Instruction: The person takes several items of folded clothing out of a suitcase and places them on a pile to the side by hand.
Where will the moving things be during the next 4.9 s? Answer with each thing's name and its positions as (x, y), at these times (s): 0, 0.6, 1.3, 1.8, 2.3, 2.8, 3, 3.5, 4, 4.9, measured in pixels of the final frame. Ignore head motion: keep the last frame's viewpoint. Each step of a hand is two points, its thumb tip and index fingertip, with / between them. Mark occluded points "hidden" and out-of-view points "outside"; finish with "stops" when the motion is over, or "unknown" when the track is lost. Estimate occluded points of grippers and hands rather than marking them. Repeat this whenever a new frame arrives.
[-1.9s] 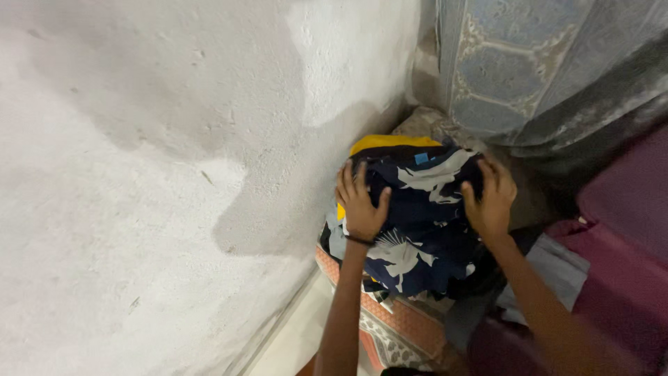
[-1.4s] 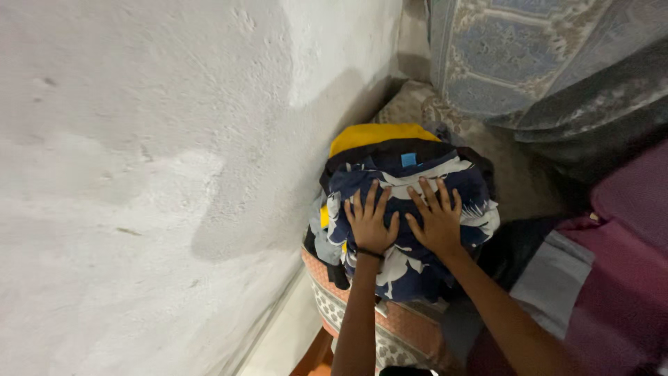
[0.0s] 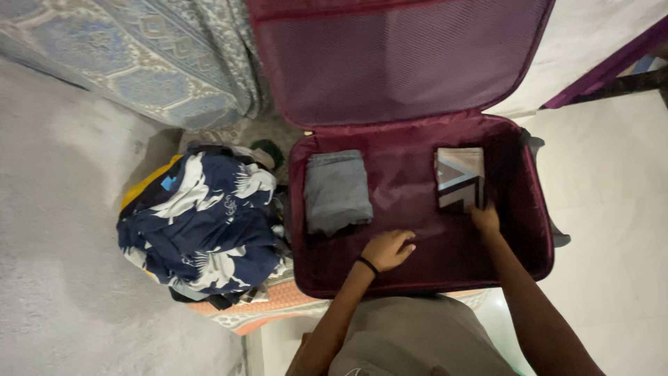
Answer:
beige, brown and light blue patterned cloth: (460, 179) (433, 190) (426, 199) (416, 201) (413, 193) (426, 209) (415, 210) (436, 211) (472, 219) (544, 209)
left hand: (414, 247)/(413, 235) (416, 218)/(413, 213) (414, 219)/(413, 222) (407, 208)/(390, 202) (400, 203)/(400, 201) (391, 207)/(404, 209) (369, 195)/(380, 193) (409, 224)/(381, 193) (424, 213)/(404, 187) (377, 177)/(370, 167)
right hand: (466, 201)/(487, 191) (440, 230)/(438, 220) (412, 223)/(426, 195) (450, 213)/(440, 206) (461, 218)/(476, 202) (442, 198)/(436, 185) (457, 194)/(451, 188) (466, 188)/(461, 196) (500, 200)/(490, 205) outside

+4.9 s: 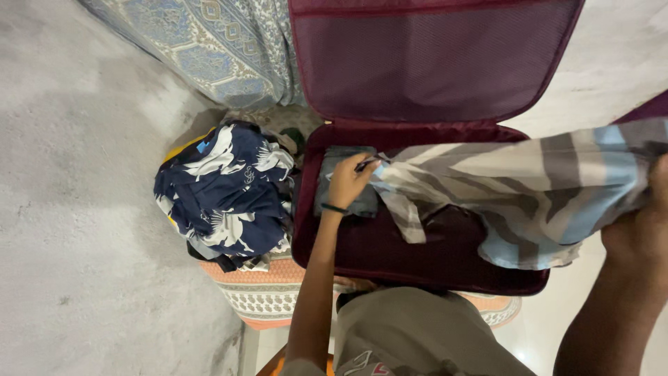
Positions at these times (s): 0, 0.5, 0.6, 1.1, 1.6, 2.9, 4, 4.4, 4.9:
beige, brown and light blue patterned cloth: (517, 193) (514, 173) (520, 181) (494, 150) (436, 209) (406, 215) (392, 197) (388, 194) (351, 181)
left hand: (378, 163)/(373, 156) (351, 141)/(347, 132) (352, 144)/(348, 135) (311, 102)/(312, 97) (322, 213)/(320, 214) (356, 212)/(355, 206) (349, 205)/(342, 197) (337, 208)/(331, 199) (308, 208)/(301, 201)
right hand: (658, 168)/(625, 151) (657, 181)/(623, 169) (664, 185)/(629, 173) outside/(637, 185) (563, 216)/(551, 220) (446, 241)/(439, 228) (450, 217)/(454, 208) (440, 205)/(443, 194) (394, 188)/(399, 178)

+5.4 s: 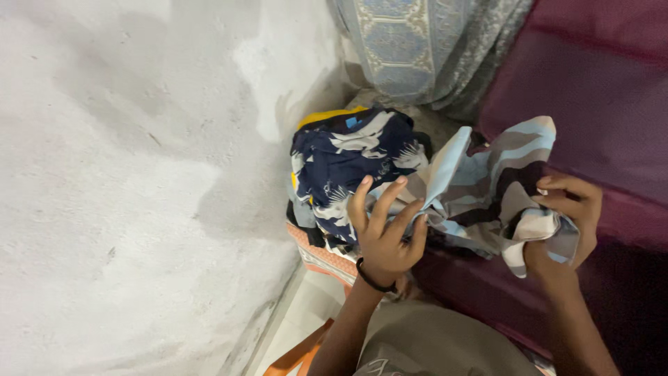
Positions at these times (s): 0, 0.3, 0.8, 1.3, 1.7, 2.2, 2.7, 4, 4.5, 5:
beige, brown and light blue patterned cloth: (485, 193) (422, 169) (324, 139) (335, 141) (338, 149) (346, 159) stops
gray jeans: (462, 190) (462, 190) (462, 190) (462, 190) (462, 190) (462, 190) (485, 208) (573, 274) (556, 255) outside
left hand: (421, 212)/(420, 201) (370, 194)/(366, 184) (318, 167)/(304, 156) (344, 165)/(328, 146) (344, 175)/(329, 154) (354, 197)/(334, 182) (460, 240)/(456, 215) (577, 242)/(535, 247) (539, 193)/(546, 209) (645, 346)/(654, 241)
right hand: (528, 206)/(538, 203) (472, 179)/(481, 172) (398, 138)/(401, 120) (355, 163)/(353, 138) (352, 171)/(351, 150) (387, 196)/(387, 174) (475, 244)/(478, 226) outside (553, 323)/(578, 290) outside

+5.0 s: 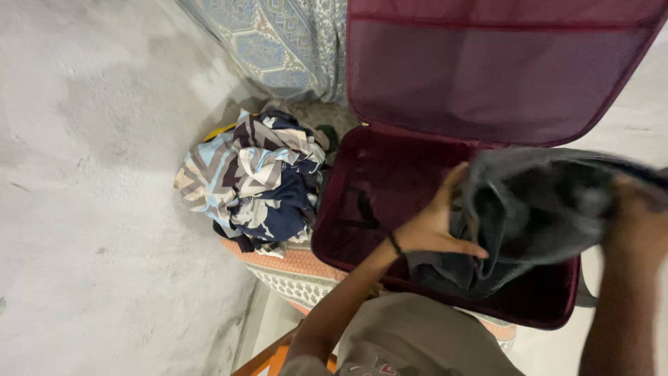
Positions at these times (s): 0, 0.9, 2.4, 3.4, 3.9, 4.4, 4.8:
gray jeans: (532, 214) (410, 205) (450, 211) (444, 205) (468, 211) (466, 192) (455, 187)
left hand: (478, 256)/(461, 166) (353, 206)/(350, 196) (343, 215)/(344, 205) (394, 229)/(391, 221) (369, 198)/(372, 179) (346, 183)/(345, 160) (360, 167)/(352, 140)
right hand: (597, 182)/(600, 178) (406, 141)/(411, 129) (528, 205)/(526, 193) (475, 177)/(473, 176) (544, 179)/(548, 177) (566, 168)/(576, 173) (545, 156)/(561, 168)

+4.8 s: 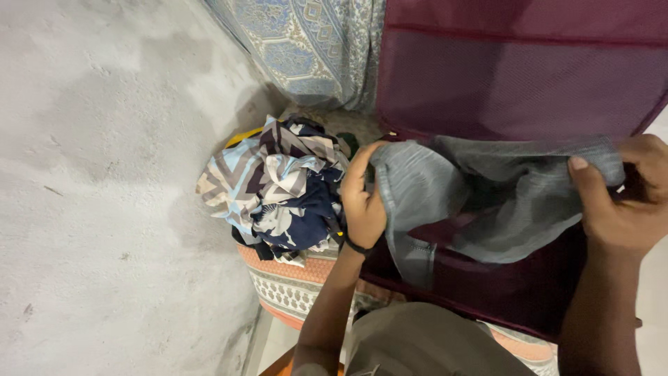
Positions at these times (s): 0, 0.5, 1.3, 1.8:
gray jeans: (491, 193) (470, 147) (223, 71) (253, 151)
left hand: (391, 171)/(385, 143) (368, 105)/(347, 69) outside (185, 102)/(174, 88)
right hand: (581, 167)/(597, 179) (593, 121)/(570, 120) outside (261, 67)/(276, 64)

